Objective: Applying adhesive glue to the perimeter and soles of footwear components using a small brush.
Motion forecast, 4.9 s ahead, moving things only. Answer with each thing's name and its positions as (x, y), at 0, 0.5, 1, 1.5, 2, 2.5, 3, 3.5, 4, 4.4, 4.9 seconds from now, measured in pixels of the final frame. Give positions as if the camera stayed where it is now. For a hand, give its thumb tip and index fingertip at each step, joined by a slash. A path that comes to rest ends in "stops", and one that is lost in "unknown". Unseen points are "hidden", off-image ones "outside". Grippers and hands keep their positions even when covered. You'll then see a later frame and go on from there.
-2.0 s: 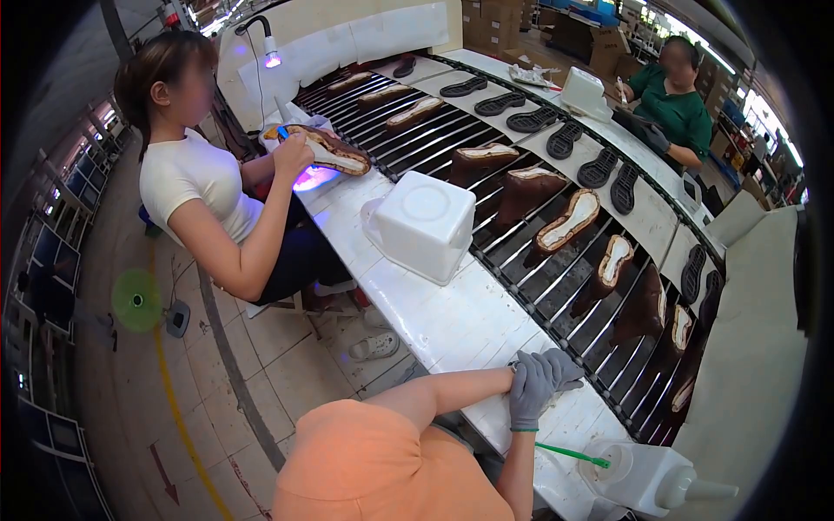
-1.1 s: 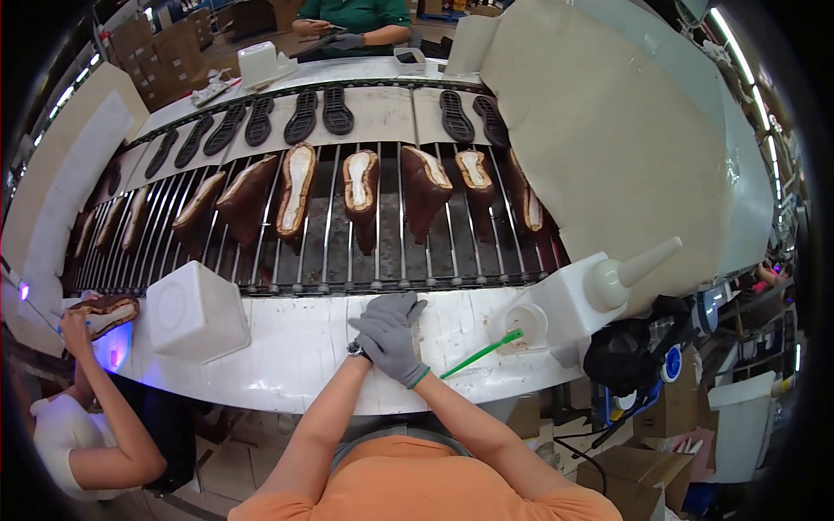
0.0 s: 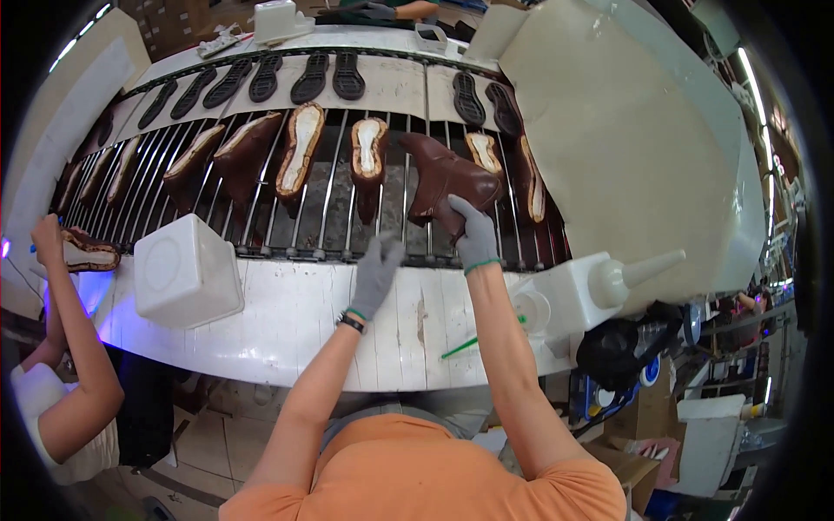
brown leather ankle boot: (450, 180) (347, 329) (394, 353) (369, 344) (390, 351) (407, 356) (420, 357) stops
green toothbrush: (472, 343) (472, 343) (496, 343) (538, 327) (529, 328) (533, 320) (447, 384) (473, 309) (477, 298) (470, 333) (459, 379)
left hand: (403, 246)/(397, 235) (368, 340)/(358, 306) (361, 341)/(400, 323) (391, 362)/(377, 327) (362, 353)/(380, 327) (365, 334)/(411, 319) (417, 380)/(405, 329) (437, 370)/(403, 350) (431, 367)/(407, 354) (433, 370)/(409, 356) (425, 367)/(412, 359)
right hand: (451, 200)/(457, 188) (501, 353)/(506, 344) (497, 342)/(494, 333) (541, 343)/(547, 335) (539, 341)/(540, 339) (530, 338)/(520, 333) (461, 394)/(458, 378) (485, 332)/(484, 321) (487, 318)/(487, 310) (488, 340)/(481, 341) (477, 383)/(469, 372)

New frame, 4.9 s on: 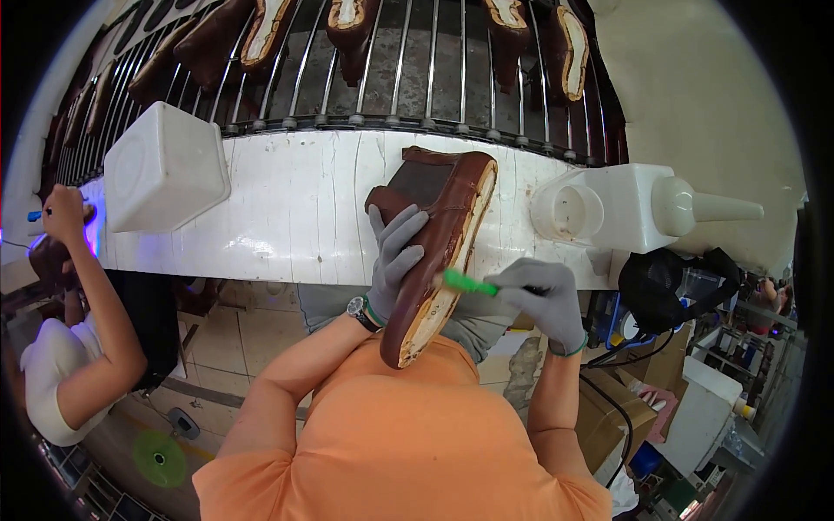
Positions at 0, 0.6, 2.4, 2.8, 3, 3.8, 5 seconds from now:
brown leather ankle boot: (439, 247) (437, 248) (435, 242) (447, 248) (453, 264) (487, 187) (470, 145)
green toothbrush: (480, 287) (470, 315) (466, 312) (506, 241) (501, 311) (593, 169) (513, 157)
left hand: (437, 262)/(421, 251) (444, 261)/(422, 238) (448, 240)/(414, 201) (459, 242)/(459, 193) (466, 266)/(488, 208) (450, 255)/(489, 197) (444, 193)/(480, 147)
right hand: (501, 293)/(493, 276) (498, 310)/(493, 292) (487, 319)/(482, 303) (523, 277)/(522, 256) (516, 329)/(520, 304) (608, 211)/(616, 183) (539, 174)/(548, 159)

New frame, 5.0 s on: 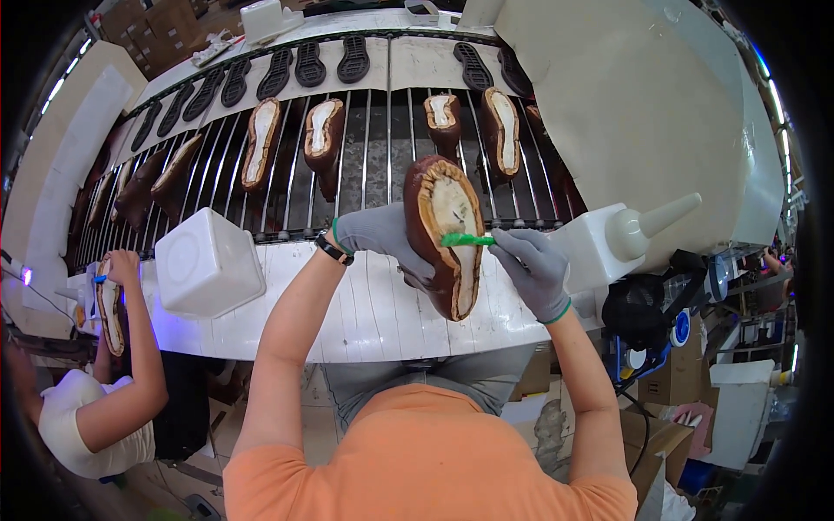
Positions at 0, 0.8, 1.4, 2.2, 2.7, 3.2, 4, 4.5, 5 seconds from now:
brown leather ankle boot: (444, 237) (422, 322) (436, 338) (443, 343) stops
green toothbrush: (476, 240) (552, 288) (549, 287) (481, 318) (449, 261) (464, 280) (489, 319) (482, 315) (485, 349)
left hand: (430, 276)/(453, 237) (390, 284)/(433, 289) (411, 302)/(435, 308) (420, 307)/(435, 310) (426, 307)/(437, 304) stops
right hand: (498, 247)/(500, 234) (560, 304)/(567, 301) (560, 301)/(562, 297) (500, 324)/(495, 313) (471, 266)/(474, 266) (484, 280)/(484, 279) (510, 327)/(511, 330) (506, 328)/(503, 323) (507, 350)/(503, 343)

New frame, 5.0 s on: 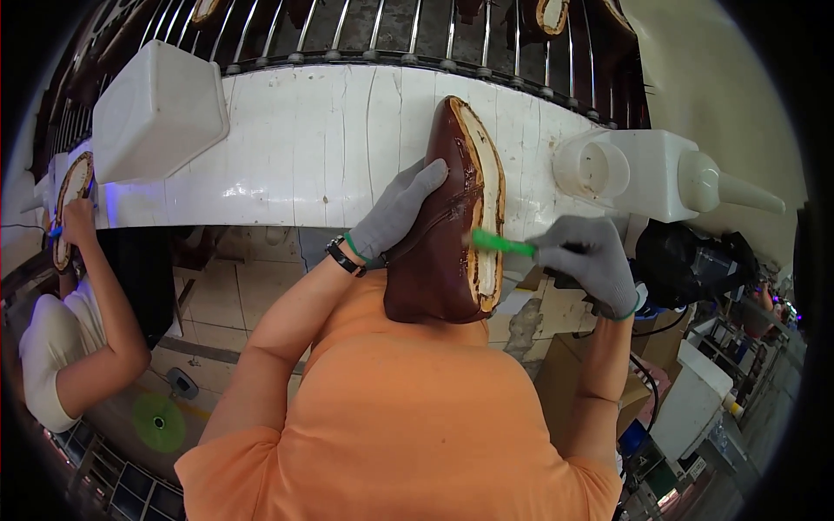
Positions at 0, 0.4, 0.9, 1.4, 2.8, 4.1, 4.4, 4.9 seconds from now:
brown leather ankle boot: (451, 221) (453, 221) (456, 234) (452, 261) (377, 132) (401, 152) (380, 139) outside
green toothbrush: (509, 245) (513, 229) (527, 294) (526, 270) (556, 118) (582, 207) (581, 221) (581, 221)
left hand: (440, 163)/(458, 167) (447, 161)/(460, 166) (467, 160)/(481, 182) (525, 231)/(538, 230) (420, 163)/(385, 118) (432, 181)/(398, 134) (319, 136)/(340, 112) (253, 21)/outside
right hand: (538, 256)/(534, 244) (541, 240)/(537, 231) (558, 289)/(552, 270) (559, 254)/(552, 228) (563, 145)/(560, 131) (571, 227)/(582, 219) (443, 258)/(484, 194) (309, 54)/(365, 11)

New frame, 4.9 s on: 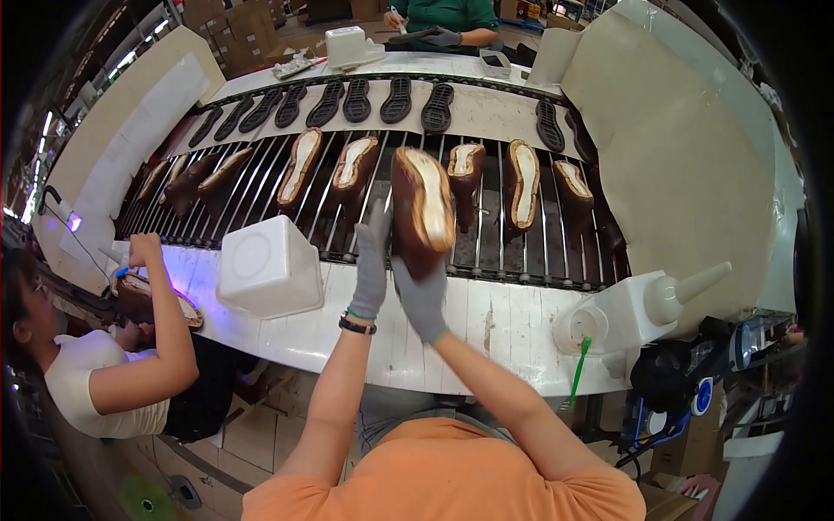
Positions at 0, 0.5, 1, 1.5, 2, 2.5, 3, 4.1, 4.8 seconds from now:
brown leather ankle boot: (421, 211) (385, 182) stops
brown leather ankle boot: (523, 186) (523, 186) (518, 188) (498, 313) (443, 333) (476, 342) (489, 344) (490, 346) (489, 354)
green toothbrush: (579, 369) (579, 369) (584, 364) (589, 359) (593, 355) (589, 342) (589, 339) (533, 313) (520, 350)
left hand: (360, 232)/(380, 212) (356, 287)/(365, 277) (370, 285)/(372, 275) (466, 323)/(462, 300) (454, 359)/(440, 325) (474, 374)/(460, 330) (492, 369)/(475, 331) (495, 379)/(471, 358) (496, 373)/(474, 352)
right hand: (392, 263)/(426, 234) (457, 253)/(497, 235) (508, 201)/(542, 179) (572, 305)/(588, 267) (584, 369)/(591, 363) (589, 356)/(597, 358) (592, 352)/(581, 356) (543, 334)/(542, 331) (531, 365)/(531, 358)

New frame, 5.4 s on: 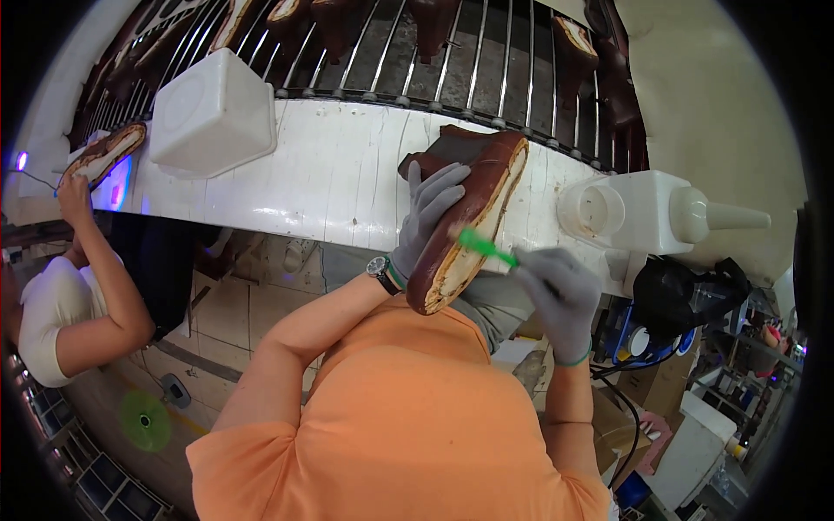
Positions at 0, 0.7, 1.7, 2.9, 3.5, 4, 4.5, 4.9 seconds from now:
brown leather ankle boot: (467, 215) (481, 233) (515, 141) (465, 159) (485, 171) stops
green toothbrush: (493, 251) (526, 274) (573, 68) (595, 226) (538, 106) (536, 129) (537, 142) (496, 241)
left hand: (477, 231)/(458, 192) (488, 272)/(520, 191) (477, 162)/(519, 139) (439, 107)/(466, 120) (474, 119)/(488, 137) (475, 122)/(490, 131) (472, 118)/(488, 129) (477, 122)/(489, 132)
right hand: (515, 273)/(519, 257) (553, 291)/(561, 265) (610, 95)/(607, 77) (596, 243)/(585, 238) (558, 132)/(561, 118) (565, 147)/(560, 131) (558, 172)/(557, 156) (533, 252)/(528, 231)

